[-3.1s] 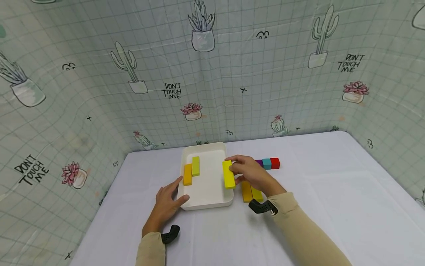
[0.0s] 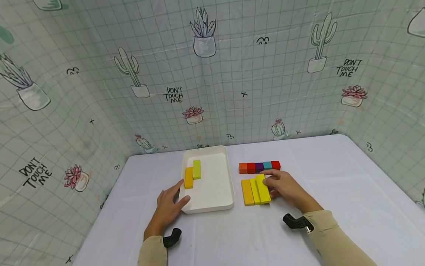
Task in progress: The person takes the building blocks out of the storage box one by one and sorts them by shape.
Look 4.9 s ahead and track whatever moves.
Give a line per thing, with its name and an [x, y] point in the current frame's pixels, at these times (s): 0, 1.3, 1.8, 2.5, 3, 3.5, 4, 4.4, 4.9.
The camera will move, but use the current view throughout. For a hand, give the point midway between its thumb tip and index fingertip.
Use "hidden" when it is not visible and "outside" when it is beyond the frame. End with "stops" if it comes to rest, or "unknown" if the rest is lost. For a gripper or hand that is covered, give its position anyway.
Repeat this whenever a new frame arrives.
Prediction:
right hand: [262, 176] [265, 179] [266, 180] [267, 174] [250, 167] [231, 162] [218, 159] [212, 158] [207, 159]

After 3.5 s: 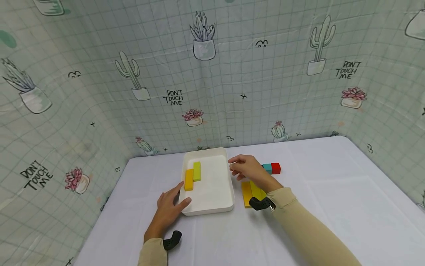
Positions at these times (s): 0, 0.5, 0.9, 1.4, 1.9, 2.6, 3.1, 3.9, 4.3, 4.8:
right hand: [231, 164] [218, 161] [212, 160] [207, 161] [204, 163] [201, 166] [200, 168] [201, 168] [203, 165] [202, 162]

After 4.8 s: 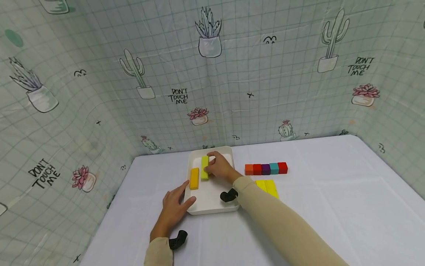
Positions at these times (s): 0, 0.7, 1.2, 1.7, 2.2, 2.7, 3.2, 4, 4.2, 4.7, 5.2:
pale yellow-green rectangular block: [205, 168] [209, 164] [215, 166] [219, 166] [227, 166] [238, 166] [247, 169] [260, 173] [265, 173] [273, 173] [280, 182]
right hand: [207, 161] [213, 157] [219, 158] [223, 158] [230, 158] [242, 158] [250, 161] [263, 165] [268, 164] [275, 165] [281, 172]

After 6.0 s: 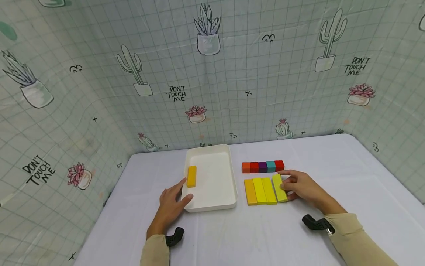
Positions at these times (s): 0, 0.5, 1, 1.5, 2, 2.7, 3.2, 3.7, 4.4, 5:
right hand: [279, 179] [279, 181] [279, 183] [279, 180] [269, 164] [229, 163] [215, 163] [208, 164] [199, 169] [196, 169]

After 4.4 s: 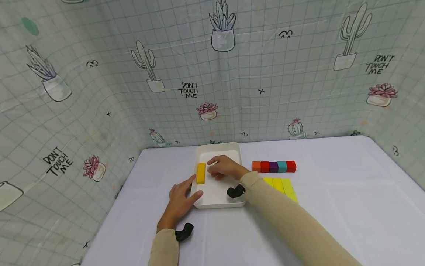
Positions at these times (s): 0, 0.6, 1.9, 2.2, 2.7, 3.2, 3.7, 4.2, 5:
orange-yellow rectangular block: [201, 174] [200, 173] [202, 173] [204, 171] [209, 165] [218, 163] [229, 165] [237, 167] [262, 171]
right hand: [209, 167] [206, 167] [206, 169] [208, 166] [214, 159] [223, 157] [233, 159] [240, 160] [266, 164]

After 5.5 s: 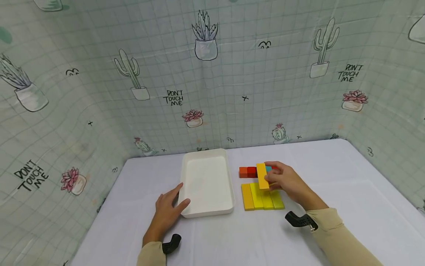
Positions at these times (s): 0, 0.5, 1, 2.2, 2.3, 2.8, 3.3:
orange-yellow rectangular block: [262, 177] [273, 181] [282, 186] [284, 194] stops
right hand: [265, 168] [275, 172] [283, 177] [284, 186] stops

